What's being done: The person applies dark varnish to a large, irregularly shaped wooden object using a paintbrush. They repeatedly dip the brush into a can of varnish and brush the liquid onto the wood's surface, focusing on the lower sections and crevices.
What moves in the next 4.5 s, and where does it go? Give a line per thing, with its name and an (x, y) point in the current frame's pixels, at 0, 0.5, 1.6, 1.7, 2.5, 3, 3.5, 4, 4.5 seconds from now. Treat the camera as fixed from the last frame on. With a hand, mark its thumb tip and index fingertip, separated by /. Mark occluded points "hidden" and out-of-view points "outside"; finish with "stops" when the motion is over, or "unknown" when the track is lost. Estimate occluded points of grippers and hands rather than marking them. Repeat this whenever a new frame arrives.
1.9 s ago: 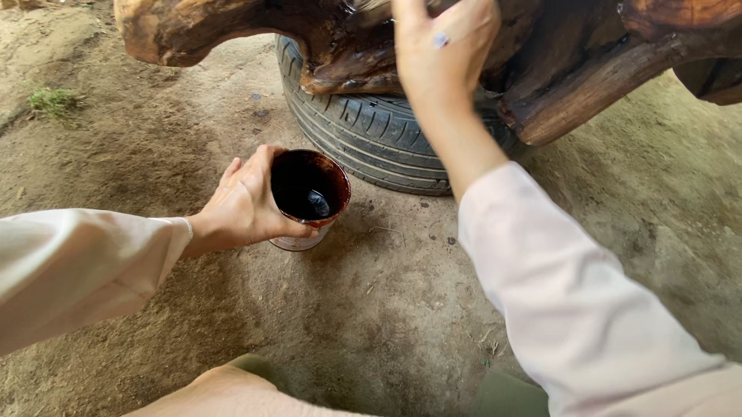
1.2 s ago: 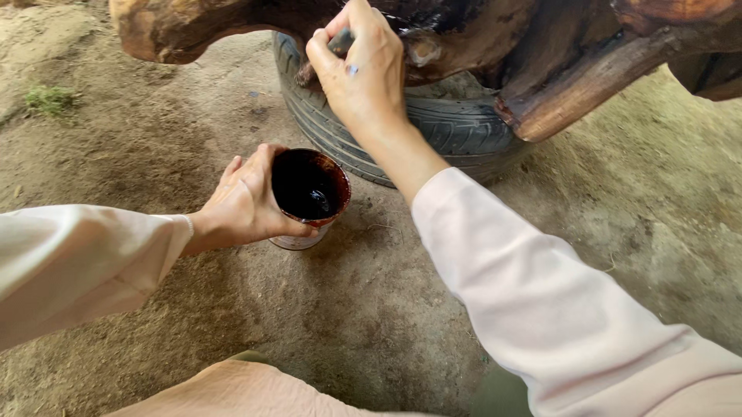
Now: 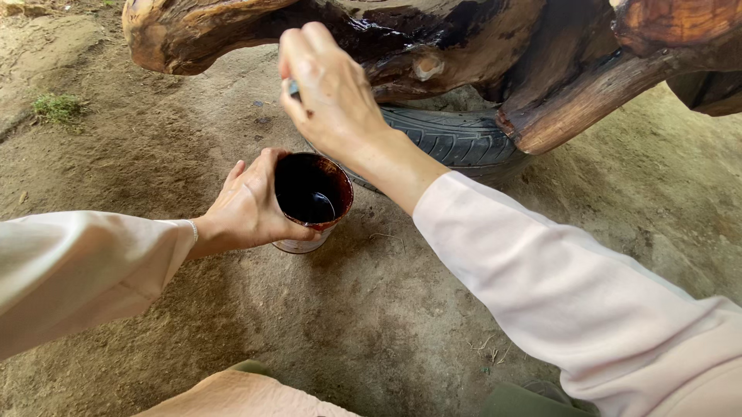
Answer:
open varnish can: (312, 199) (307, 202) (308, 199) (310, 195) (315, 185) (312, 184) (307, 178) (312, 190) (310, 183)
paintbrush: (293, 88) (239, 54) (230, 35) (235, 37) (245, 72) (317, 81) (409, 94) (409, 108) (423, 90)
left hand: (313, 238)/(289, 155) (310, 241)/(284, 157) (310, 237)/(284, 154) (312, 233)/(284, 150) (321, 218)/(289, 123) (316, 223)/(282, 138) (313, 217)/(280, 134) (316, 230)/(288, 142) (315, 225)/(281, 135)
right hand: (288, 75)/(297, 62) (263, 52)/(249, 40) (227, 51)/(242, 33) (225, 59)/(245, 49) (242, 82)/(263, 73) (269, 45)/(283, 46) (400, 79)/(398, 86) (404, 93)/(401, 102) (408, 76)/(404, 88)

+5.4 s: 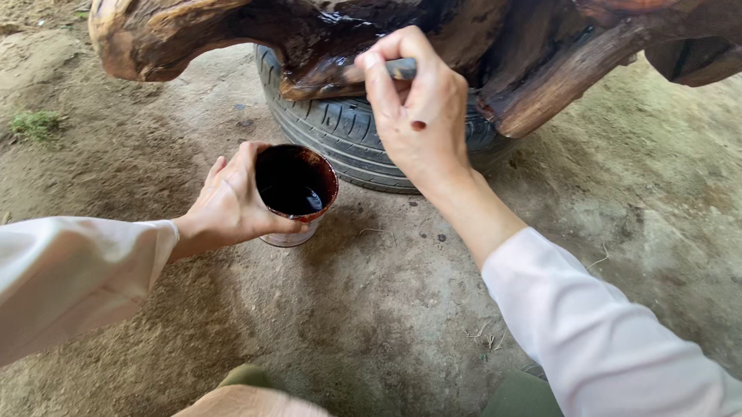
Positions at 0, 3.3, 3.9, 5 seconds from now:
paintbrush: (377, 71) hidden hidden (516, 26)

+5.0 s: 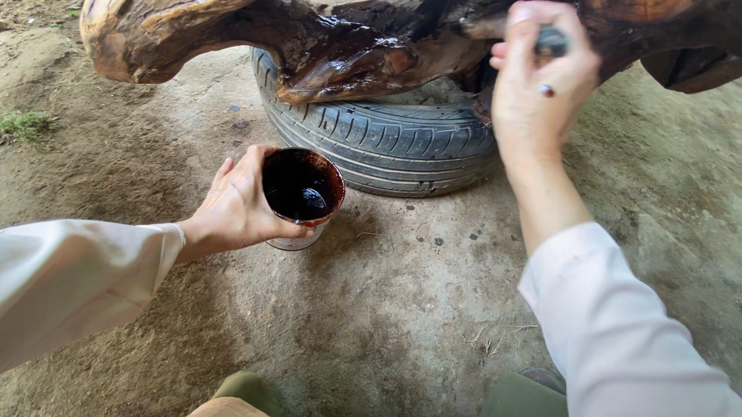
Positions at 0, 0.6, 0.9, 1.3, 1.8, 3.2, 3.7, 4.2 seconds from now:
open varnish can: (301, 196) (308, 193) (313, 197) (317, 195) (321, 196) (317, 198) (329, 199) (330, 198)
paintbrush: (516, 32) (463, 89) (440, 114) (512, 92) (445, 98) (470, 92) (484, 72) (487, 75)
left hand: (308, 237)/(276, 150) (314, 233)/(284, 149) (317, 236)/(288, 149) (320, 236)/(292, 148) (323, 237)/(296, 152) (320, 240)/(294, 154) (330, 245)/(308, 155) (332, 244)/(310, 152)
right hand: (514, 9)/(506, 28) (478, 96)/(475, 83) (456, 122)/(451, 108) (516, 96)/(508, 86) (479, 103)/(466, 93) (479, 102)/(486, 89) (485, 95)/(496, 83) (484, 97)/(495, 87)

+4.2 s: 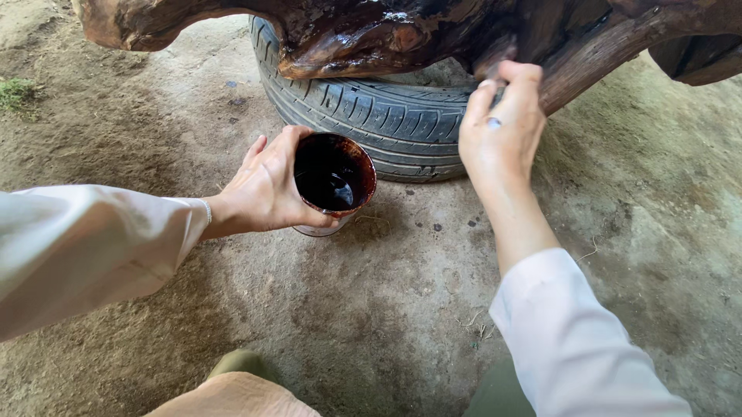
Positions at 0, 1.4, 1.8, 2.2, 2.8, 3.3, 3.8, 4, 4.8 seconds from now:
open varnish can: (332, 182) (323, 183) (325, 182) (319, 178) (324, 177) (321, 181) (323, 184) (322, 189) (314, 204)
paintbrush: (496, 63) hidden hidden hidden outside (448, 1) (386, 16) (360, 28) (280, 68)
left hand: (332, 228)/(313, 134) (320, 229)/(303, 138) (321, 228)/(302, 136) (316, 224)/(295, 131) (321, 224)/(303, 130) (320, 227)/(302, 133) (320, 229)/(304, 138) (316, 234)/(301, 142) (312, 244)/(304, 143)
right hand: (491, 85)/(503, 76) outside outside outside outside outside outside/(394, 6) (288, 34)/(295, 30) (291, 96)/(289, 79)

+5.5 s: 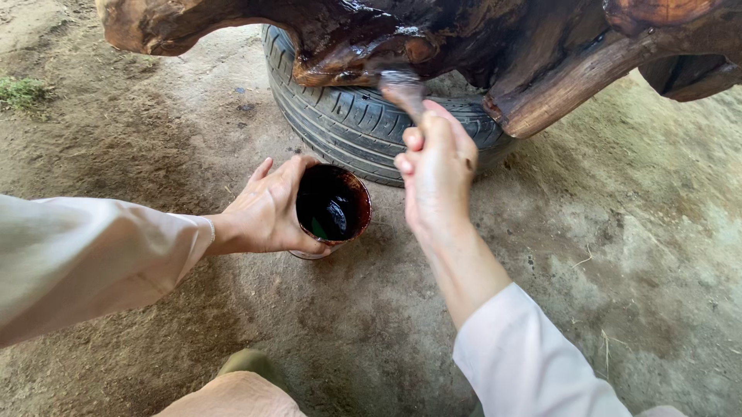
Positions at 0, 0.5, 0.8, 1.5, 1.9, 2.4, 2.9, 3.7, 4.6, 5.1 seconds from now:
open varnish can: (330, 208) (330, 201) (332, 200) (326, 199) (324, 202) (321, 199) (317, 194) (311, 196) (309, 185) (310, 188)
paintbrush: (408, 102) (434, 116) (429, 116) (428, 127) (407, 102) (434, 112) (444, 124) (378, 114) (469, 108) (467, 31)
left hand: (324, 252)/(318, 162) (325, 244)/(318, 151) (325, 245)/(316, 153) (323, 244)/(313, 150) (320, 245)/(309, 154) (318, 242)/(304, 154) (313, 236)/(296, 148) (310, 237)/(290, 149) (309, 227)/(289, 141) (311, 231)/(291, 144)
right hand: (433, 117)/(424, 104) (462, 125)/(447, 130) (459, 132)/(457, 132) (453, 149)/(440, 140) (420, 131)/(405, 137) (437, 129)/(425, 133) (443, 138)/(429, 143) (399, 139)/(391, 143) (462, 130)/(457, 133) (488, 47)/(489, 35)

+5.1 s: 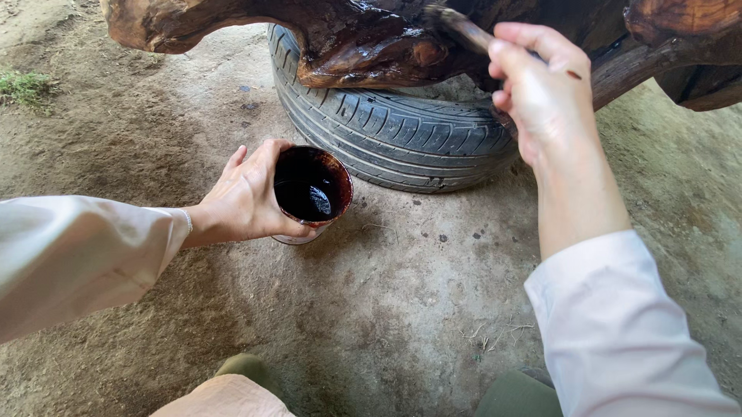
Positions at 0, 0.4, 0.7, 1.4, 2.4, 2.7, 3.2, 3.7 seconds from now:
open varnish can: (311, 192) (309, 191) (308, 190) (315, 184) (319, 167) (313, 162) (305, 145) (302, 128)
paintbrush: (475, 35) (501, 26) (489, 35) (427, 29) (340, 162) (349, 159) (363, 129) (510, 40)
left hand: (310, 236)/(293, 147) (310, 234)/(293, 146) (308, 233)/(290, 146) (315, 228)/(298, 138) (330, 212)/(305, 118) (324, 202)/(291, 112) (321, 180)/(273, 100) (319, 160)/(262, 79)
right hand: (497, 51)/(499, 39) (509, 5)/(505, 18) (508, 6)/(502, 25) outside/(451, 12) (333, 159)/(338, 157) (342, 152)/(348, 152) (381, 107)/(370, 117) (535, 17)/(522, 24)

